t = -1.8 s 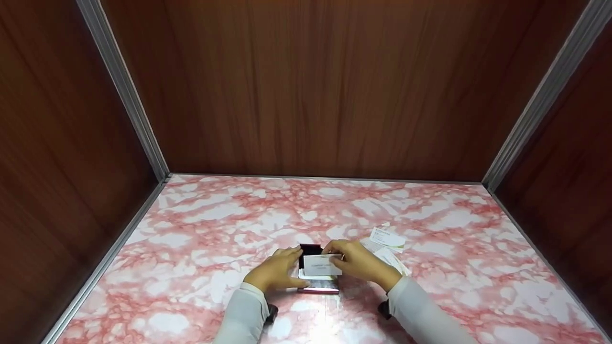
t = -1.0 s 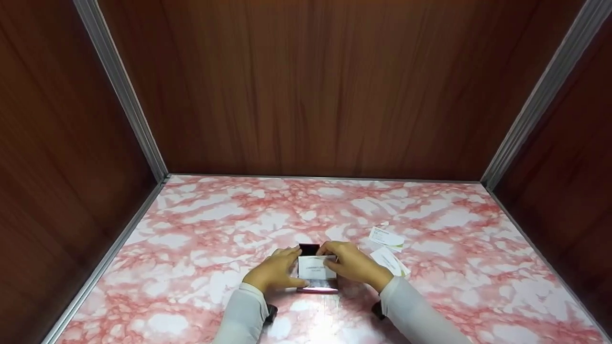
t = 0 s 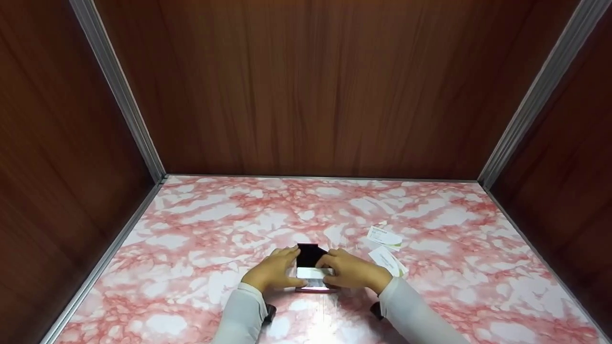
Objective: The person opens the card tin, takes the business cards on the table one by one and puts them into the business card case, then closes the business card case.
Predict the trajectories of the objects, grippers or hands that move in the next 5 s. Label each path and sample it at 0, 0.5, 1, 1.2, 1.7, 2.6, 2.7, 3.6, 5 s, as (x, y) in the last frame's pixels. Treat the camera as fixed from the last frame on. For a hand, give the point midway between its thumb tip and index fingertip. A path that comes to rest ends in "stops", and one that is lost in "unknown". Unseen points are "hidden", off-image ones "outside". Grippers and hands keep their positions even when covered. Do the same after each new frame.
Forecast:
white business card: (387, 261) (387, 261) (386, 260) (386, 260) (385, 259) (386, 261) (385, 260) (384, 262) (369, 252)
right hand: (325, 272) (326, 273) (354, 264) (371, 259) (395, 261) (399, 270) (400, 270) (400, 267) (381, 243)

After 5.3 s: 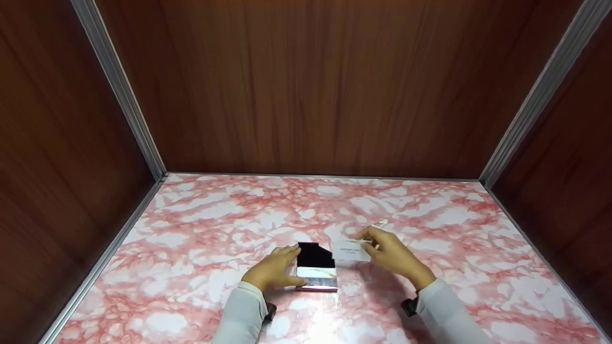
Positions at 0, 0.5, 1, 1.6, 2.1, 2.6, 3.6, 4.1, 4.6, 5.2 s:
white business card: (352, 250) (324, 257) (316, 264) (315, 265) (315, 268) (315, 271) stops
right hand: (363, 239) (337, 248) (328, 252) (325, 253) (328, 259) (327, 265) (326, 267) (329, 268) (342, 260) (376, 234)

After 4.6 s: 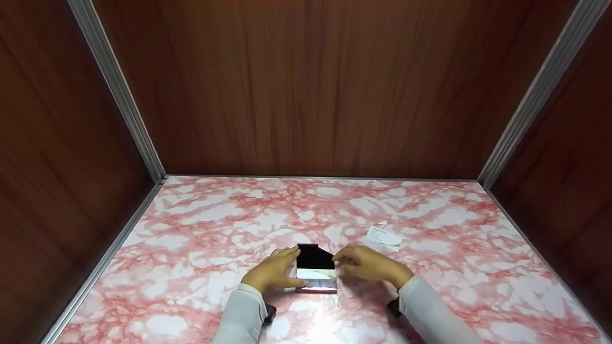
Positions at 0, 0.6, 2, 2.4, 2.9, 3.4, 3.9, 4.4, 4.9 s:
white business card: (384, 237) (384, 237) (382, 238) (382, 237) (380, 236) (381, 238) (375, 236) (355, 238) (328, 255)
right hand: (342, 261) (376, 235) (393, 237) (393, 237) (391, 236) (395, 230) (387, 228) (366, 230) (340, 246)

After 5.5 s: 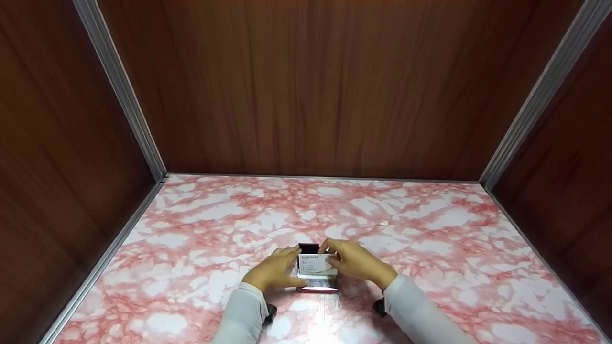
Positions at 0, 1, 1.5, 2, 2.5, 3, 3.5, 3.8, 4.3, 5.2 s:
left hand: (310, 262) (310, 263) (310, 263) (310, 263) (310, 263) (309, 263) (309, 263) (309, 257) (313, 244) (315, 244)
right hand: (329, 253) (328, 262) (328, 270) (329, 269) (335, 271) (340, 276) stops

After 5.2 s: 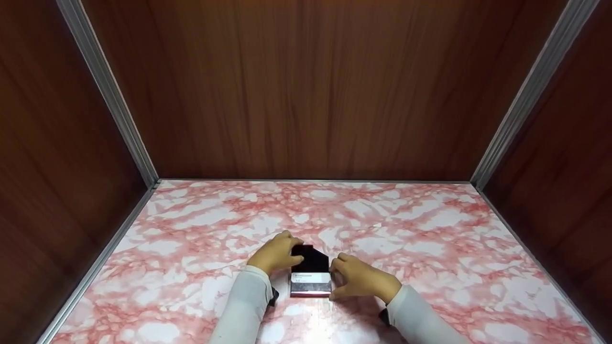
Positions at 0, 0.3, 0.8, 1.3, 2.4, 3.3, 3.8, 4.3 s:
red and silver business card case: (311, 273) (310, 273) (311, 281) (311, 283) (310, 283) (311, 283) (320, 283) (329, 282)
left hand: (308, 248) (311, 249) (310, 268) (309, 277) (306, 279) (301, 282) (310, 281) (318, 280)

